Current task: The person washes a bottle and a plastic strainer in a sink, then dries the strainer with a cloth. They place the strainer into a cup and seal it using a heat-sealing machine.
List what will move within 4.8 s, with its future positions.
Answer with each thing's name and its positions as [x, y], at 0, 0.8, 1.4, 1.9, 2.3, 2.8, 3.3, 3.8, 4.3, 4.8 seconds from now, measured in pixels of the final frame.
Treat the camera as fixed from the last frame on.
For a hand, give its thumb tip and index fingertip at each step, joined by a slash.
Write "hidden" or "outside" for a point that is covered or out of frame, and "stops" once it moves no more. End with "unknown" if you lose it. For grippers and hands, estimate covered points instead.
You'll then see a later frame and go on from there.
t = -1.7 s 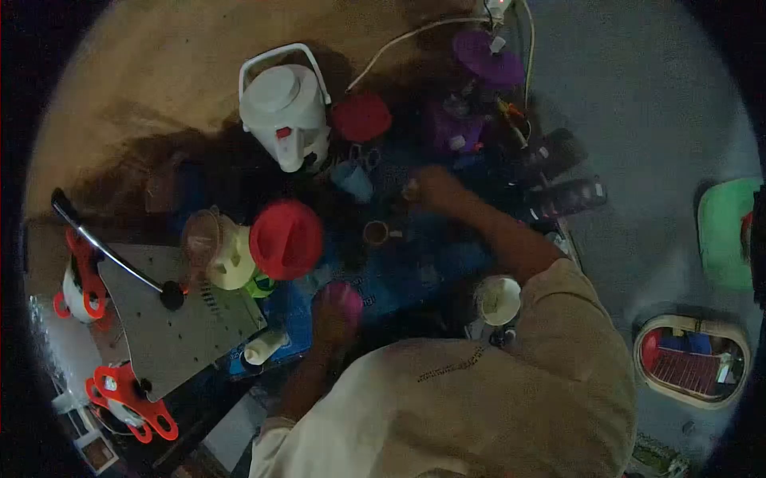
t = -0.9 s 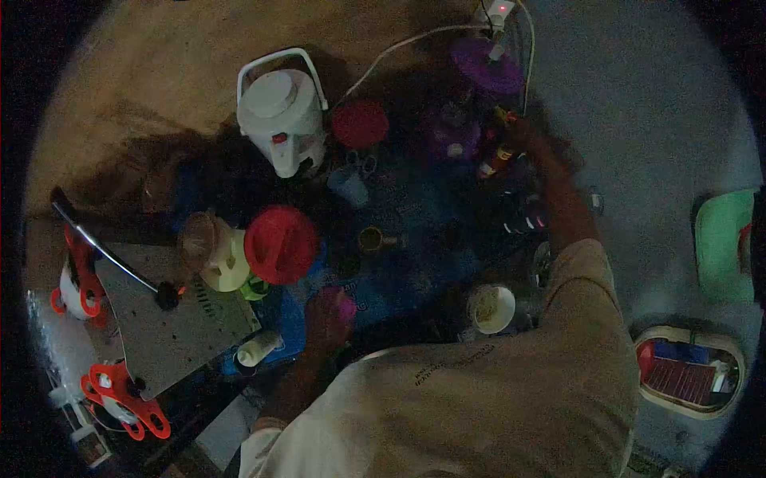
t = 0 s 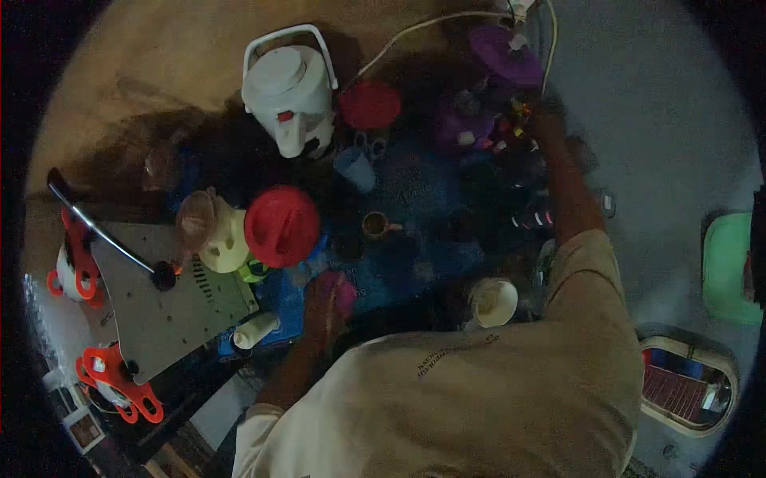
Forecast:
small pink-lidded container: [336, 293] [296, 301] stops
dark translucent shaker bottle: [347, 246] [347, 246] [343, 252] [286, 347] [297, 363] [455, 383] [504, 396] [517, 365] [525, 371] [516, 369]
dark plastic strainer top: [479, 215] [462, 221] [457, 271] [351, 295] [336, 272] stops
yellowish dish sponge: [491, 304] [491, 304] [491, 304] [491, 304] [491, 304] [491, 304] [483, 292] [532, 366] [540, 355] [517, 317]
left hand: [349, 303]/[340, 277] [313, 310]/[285, 285] [347, 271]/[343, 253] [306, 364]/[300, 350] [295, 376]/[291, 367] [445, 389]/[461, 372] [499, 296]/[494, 288] [539, 372]/[536, 363] [545, 369]/[542, 364] [541, 330]/[527, 334]
right hand: [527, 120]/[532, 105] [453, 239]/[473, 205] [455, 294]/[479, 254] [348, 329]/[352, 290] [344, 312]/[355, 265] [433, 394]/[450, 370] [491, 390]/[508, 384] [507, 362]/[517, 355] [527, 366]/[526, 358] [512, 376]/[512, 364]

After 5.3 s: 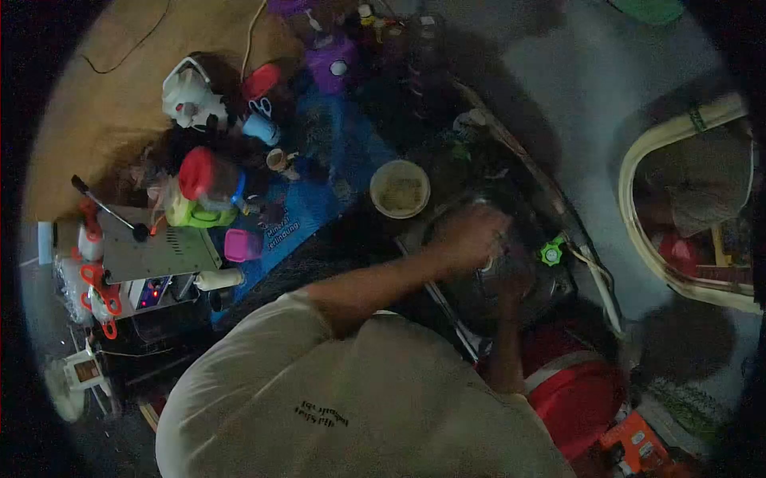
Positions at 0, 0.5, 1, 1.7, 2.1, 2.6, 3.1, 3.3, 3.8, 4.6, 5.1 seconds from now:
dark translucent shaker bottle: [503, 263] [511, 274] [508, 272] [504, 271] [495, 272] [493, 272] [498, 263] [501, 265] [502, 261] [497, 261] [468, 257]
left hand: [500, 253]/[504, 218] [548, 242]/[541, 244] [524, 275]/[519, 267] [521, 267]/[517, 268] [516, 270]/[515, 270] [508, 255]/[509, 252] [510, 275]/[521, 261] [502, 268]/[509, 258] [515, 263]/[514, 248] [488, 255]/[489, 260] [445, 227]/[447, 230]
right hand: [509, 267]/[512, 261] [511, 259]/[519, 252] [496, 265]/[507, 258] [505, 284]/[507, 275] [485, 268]/[502, 259] [501, 271]/[495, 265] [488, 256]/[491, 250] [498, 261]/[504, 255] [484, 265]/[501, 256] [525, 259]/[524, 253] [499, 251]/[495, 244]

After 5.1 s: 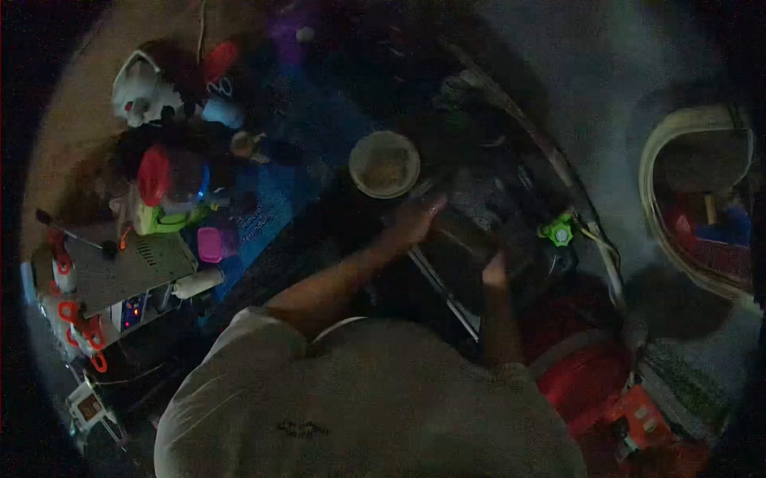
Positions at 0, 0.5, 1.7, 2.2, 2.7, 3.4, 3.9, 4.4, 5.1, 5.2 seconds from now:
dark translucent shaker bottle: [464, 234] [263, 185] [266, 200] [266, 200] [266, 200] [266, 200] [266, 200] [266, 200] hidden hidden
dark plastic strainer top: [243, 201] hidden [510, 244] [506, 264] [485, 232] [466, 233] [461, 236] [493, 231] stops
yellowish dish sponge: [387, 167] [387, 167] [387, 167] [387, 167] [388, 161] [432, 184] [472, 221] [400, 161] [398, 175] [398, 175]
left hand: [440, 205]/[440, 207] [277, 198]/[251, 180] [512, 252]/[519, 238] [514, 264]/[514, 243] [409, 176]/[410, 160] [456, 206]/[447, 180] [477, 231]/[469, 218] [424, 180]/[417, 148] [548, 243]/[565, 230] [545, 232]/[568, 227]
right hand: [497, 225]/[492, 217] [481, 130]/[503, 121] [530, 253]/[531, 247] [525, 266]/[517, 255] [510, 232]/[500, 228] [484, 225]/[477, 217] [480, 232]/[476, 222] [501, 227]/[494, 227] [492, 222]/[495, 221] [490, 230]/[492, 230]

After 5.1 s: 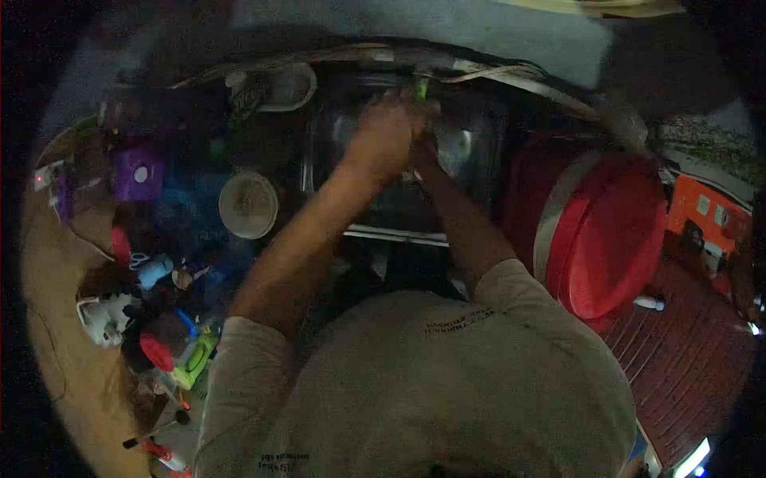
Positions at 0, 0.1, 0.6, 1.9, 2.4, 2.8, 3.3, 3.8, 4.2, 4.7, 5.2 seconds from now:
dark plastic strainer top: [407, 151] [407, 151] [429, 166] [442, 158] stops
clear bottle of green dish soap: hidden hidden [238, 159] [419, 203] [418, 195] [417, 191] [402, 178] [403, 178] [405, 177] [419, 178] [427, 192]
green bottle cap: hidden hidden [229, 144] [457, 202] [455, 202] [466, 205] [461, 220] [460, 219] [458, 219] [461, 220] [471, 202]
left hand: [416, 129]/[423, 100] [384, 133]/[405, 101] [252, 152]/[231, 138] [426, 220]/[446, 186] [434, 219]/[443, 193] [420, 222]/[428, 192] [418, 196]/[440, 169] [416, 190]/[438, 170] [412, 188]/[433, 170] [426, 179]/[439, 168] [443, 211]/[477, 188]
right hand: [392, 143]/[397, 138] [398, 150]/[402, 147] [426, 174]/[435, 161] [460, 199]/[451, 196] [457, 208]/[450, 194] [458, 205]/[453, 188] [452, 218]/[455, 209] [453, 226]/[457, 212] [454, 223]/[460, 211] [453, 220]/[460, 206] [463, 214]/[468, 192]

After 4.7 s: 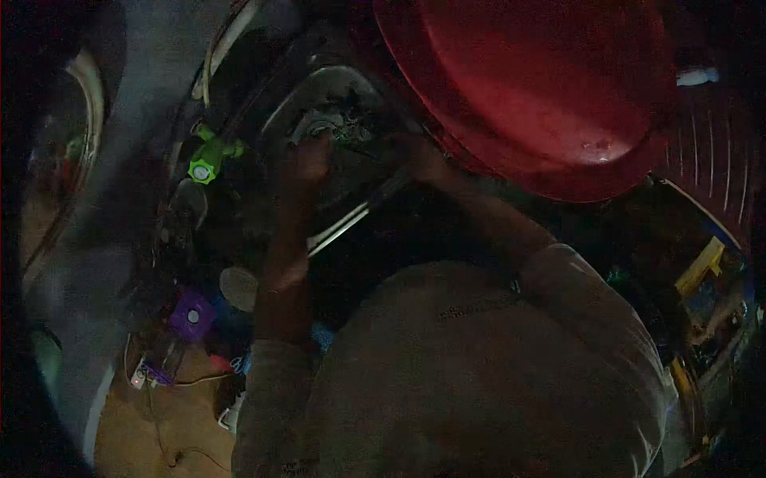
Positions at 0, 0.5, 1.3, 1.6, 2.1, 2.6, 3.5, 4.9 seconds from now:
clear bottle of green dish soap: [305, 167] [228, 234] [213, 250] [218, 245] [213, 246] [264, 211] [271, 271] [294, 204]
green bottle cap: [393, 151] [323, 159] [306, 166] [304, 166] [302, 159] [302, 157] [318, 131] [297, 171]
left hand: [315, 159]/[319, 137] [276, 215]/[284, 164] [266, 230]/[272, 171] [264, 230]/[271, 171] [259, 230]/[266, 166] [280, 226]/[255, 172] [286, 276]/[252, 251] [313, 215]/[274, 185]
right hand: [392, 155]/[389, 136] [340, 171]/[329, 145] [321, 176]/[315, 153] [316, 178]/[312, 156] [310, 172]/[308, 151] [307, 174]/[302, 150] [321, 127]/[301, 119] [318, 165]/[290, 154]

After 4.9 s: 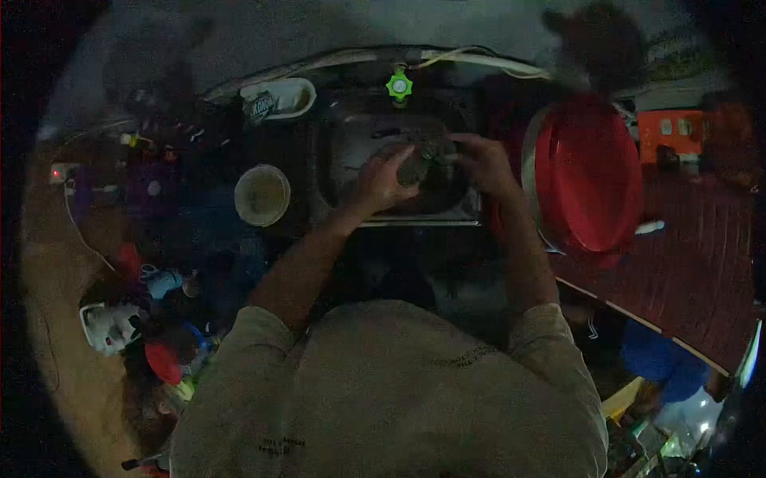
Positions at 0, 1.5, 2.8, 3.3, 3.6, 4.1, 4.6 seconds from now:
dark plastic strainer top: hidden hidden [427, 169] [400, 154] [402, 150] [403, 149] [394, 152]
clear bottle of green dish soap: [410, 167] [308, 121] hidden hidden hidden hidden hidden
green bottle cap: [440, 151] [322, 94] hidden hidden hidden hidden hidden
left hand: [418, 185]/[410, 145] [336, 126]/[317, 88] [423, 149]/[418, 148] [402, 151]/[397, 156] [412, 136]/[404, 140] [421, 136]/[411, 134] [400, 136]/[392, 132]
right hand: [456, 159]/[449, 139] [344, 116]/[353, 146] [441, 156]/[435, 145] [396, 148]/[397, 149] [394, 145]/[394, 146] [404, 139]/[395, 141] [397, 135]/[385, 139]

